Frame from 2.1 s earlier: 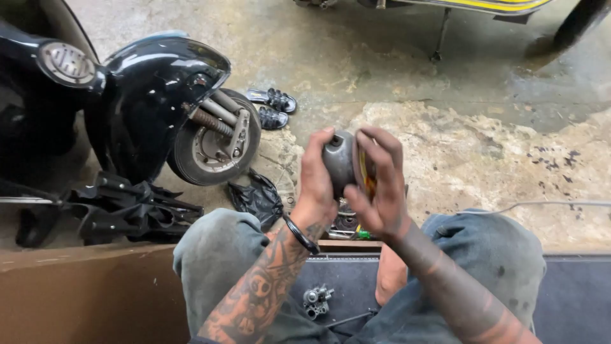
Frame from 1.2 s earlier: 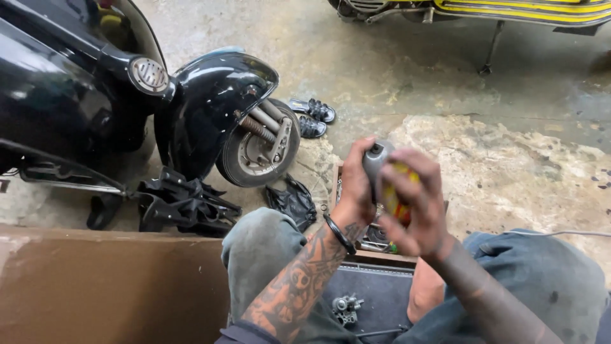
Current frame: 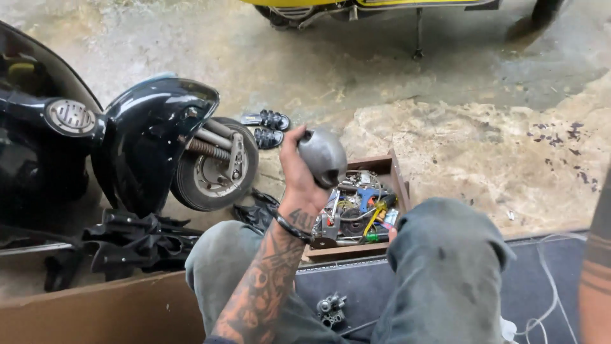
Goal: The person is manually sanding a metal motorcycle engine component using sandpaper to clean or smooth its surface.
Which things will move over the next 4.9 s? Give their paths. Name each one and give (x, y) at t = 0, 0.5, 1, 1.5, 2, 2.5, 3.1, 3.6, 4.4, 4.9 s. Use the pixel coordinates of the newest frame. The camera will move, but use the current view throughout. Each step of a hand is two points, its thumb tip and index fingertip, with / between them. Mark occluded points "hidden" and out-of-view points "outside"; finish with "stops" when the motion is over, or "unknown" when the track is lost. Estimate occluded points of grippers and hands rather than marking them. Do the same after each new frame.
grey domed metal engine cover: (323, 158) (317, 158) (328, 180) (336, 192) (334, 194) (325, 199) (317, 204) (316, 205) (317, 200) (315, 207)
round sanding disc with yellow and red label: (483, 128) outside (356, 183) (358, 191) (356, 194) (343, 204) (337, 202) (333, 212) (324, 228) (335, 212)
left hand: (301, 126)/(310, 135) (297, 127)/(306, 135) (319, 147)/(335, 159) (324, 165)/(344, 168) (322, 166)/(342, 176) (319, 172)/(334, 179) (309, 179)/(323, 184) (309, 179)/(333, 187) (310, 182)/(328, 199) (308, 180)/(328, 186)
right hand: (454, 108)/(454, 81) (446, 162)/(450, 131) (341, 202)/(339, 164) (347, 200)/(343, 171) (344, 206)/(336, 179) (333, 217)/(325, 191) (325, 218)/(321, 189) (322, 238)/(313, 207) (316, 253)/(303, 223) (325, 227)/(317, 197)

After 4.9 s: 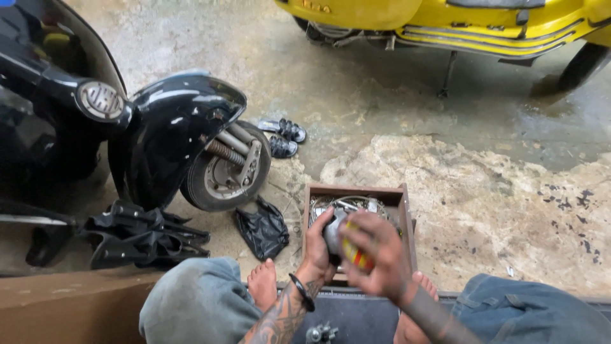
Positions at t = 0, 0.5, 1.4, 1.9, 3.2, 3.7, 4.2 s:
round sanding disc with yellow and red label: (357, 247) (356, 237) (360, 236) (360, 242) (354, 259) (361, 244) (371, 231)
right hand: (344, 260)/(342, 229) (340, 254)/(343, 224) (345, 249)/(345, 219) (347, 256)/(343, 228) (340, 279)/(335, 249) (345, 261)/(345, 231) (358, 248)/(355, 217)

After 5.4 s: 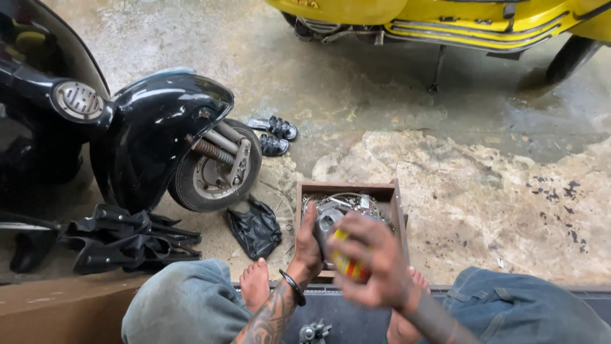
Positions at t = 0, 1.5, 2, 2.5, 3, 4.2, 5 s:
grey domed metal engine cover: (327, 227) (321, 231) (319, 226) stops
round sanding disc with yellow and red label: (350, 255) (348, 250) (341, 252) (328, 269) (348, 242) (349, 239) (335, 252)
left hand: (310, 203)/(333, 217) (299, 200)/(338, 213) (301, 201)/(331, 214) (303, 203)/(324, 221) (302, 200)/(320, 205) (300, 204)/(316, 205) (304, 203)/(318, 212)
right hand: (335, 275)/(332, 244) (331, 272)/(331, 237) (327, 272)/(325, 244) (314, 296)/(305, 272) (328, 263)/(332, 230) (328, 262)/(331, 226) (319, 276)/(315, 246)

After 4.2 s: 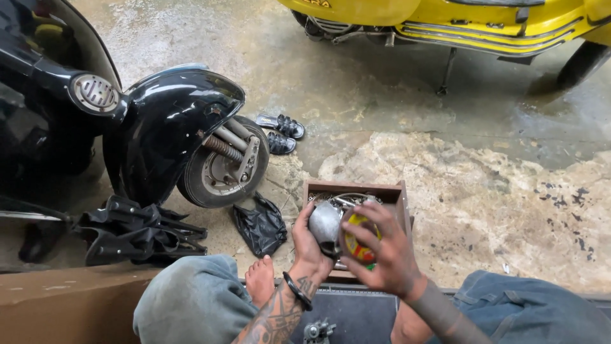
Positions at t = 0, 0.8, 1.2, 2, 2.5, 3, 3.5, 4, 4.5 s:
grey domed metal engine cover: (326, 225) (327, 224) (335, 228) (338, 222) (340, 229) (342, 228) (340, 226) (339, 228) (345, 228)
round sanding disc with yellow and red label: (361, 238) (347, 250) (365, 231) (347, 254) (357, 249) (373, 227) (358, 252) (364, 245) (374, 229)
left hand: (311, 202)/(327, 204) (316, 201)/(329, 211) (327, 204)/(335, 209) (333, 204)/(344, 226) (328, 203)/(340, 201) (323, 200)/(350, 212) (319, 206)/(328, 198) (322, 202)/(330, 197) (345, 194)/(370, 209)
right hand: (339, 260)/(344, 225) (331, 274)/(328, 244) (349, 246)/(351, 215) (334, 281)/(330, 246) (346, 267)/(339, 236) (360, 243)/(358, 213) (346, 276)/(341, 244) (351, 273)/(348, 235) (361, 248)/(359, 215)

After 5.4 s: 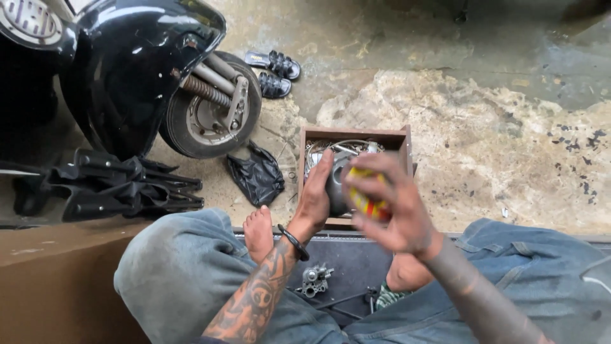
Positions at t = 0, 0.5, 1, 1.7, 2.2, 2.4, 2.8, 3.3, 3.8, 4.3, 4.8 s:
grey domed metal engine cover: (339, 185) (341, 185) (333, 183) (333, 178) (333, 177) (327, 174) (332, 174) (337, 170) (338, 177) stops
round sanding disc with yellow and red label: (368, 192) (377, 178) (364, 196) (371, 178) (371, 175) (350, 201) (366, 180) (351, 194) (365, 194) (371, 181) (375, 176)
left hand: (326, 149)/(349, 166) (333, 150)/(365, 157) (306, 154)/(334, 164) (318, 145)/(348, 156) (319, 145)/(347, 154) (313, 147)/(342, 153) (322, 148)/(335, 152) (337, 142)/(320, 154) (325, 151)/(316, 152) (322, 149)/(317, 151) (320, 151)/(316, 151)
right hand: (350, 221)/(345, 182) (362, 194)/(358, 161) (347, 221)/(341, 187) (349, 201)/(347, 167) (348, 195)/(349, 158) (331, 227)/(329, 189) (337, 205)/(349, 163) (328, 225)/(330, 184) (338, 223)/(342, 181) (348, 206)/(351, 168) (355, 198)/(357, 162)

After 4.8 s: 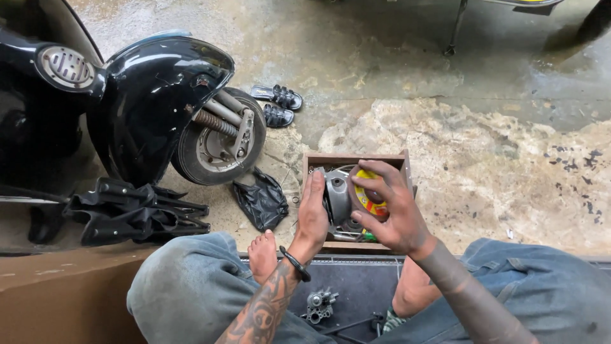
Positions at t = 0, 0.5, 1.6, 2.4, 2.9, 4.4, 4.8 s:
grey domed metal engine cover: (338, 197) (334, 197) (333, 201) (334, 199) (340, 207) (333, 208) (336, 214)
round sanding disc with yellow and red label: (370, 193) (370, 203) (357, 228) (357, 234) (374, 212) (366, 236) (375, 211)
left hand: (319, 171)/(317, 172) (311, 173)/(316, 167) (324, 181)/(329, 171) (318, 184)/(325, 172) (316, 189)/(336, 182) (315, 177)/(353, 187) (320, 181)/(347, 185)
right hand: (353, 214)/(354, 180) (353, 222)/(353, 190) (343, 254)/(337, 217) (346, 268)/(334, 225) (361, 236)/(356, 200) (355, 269)/(345, 231) (360, 236)/(359, 201)

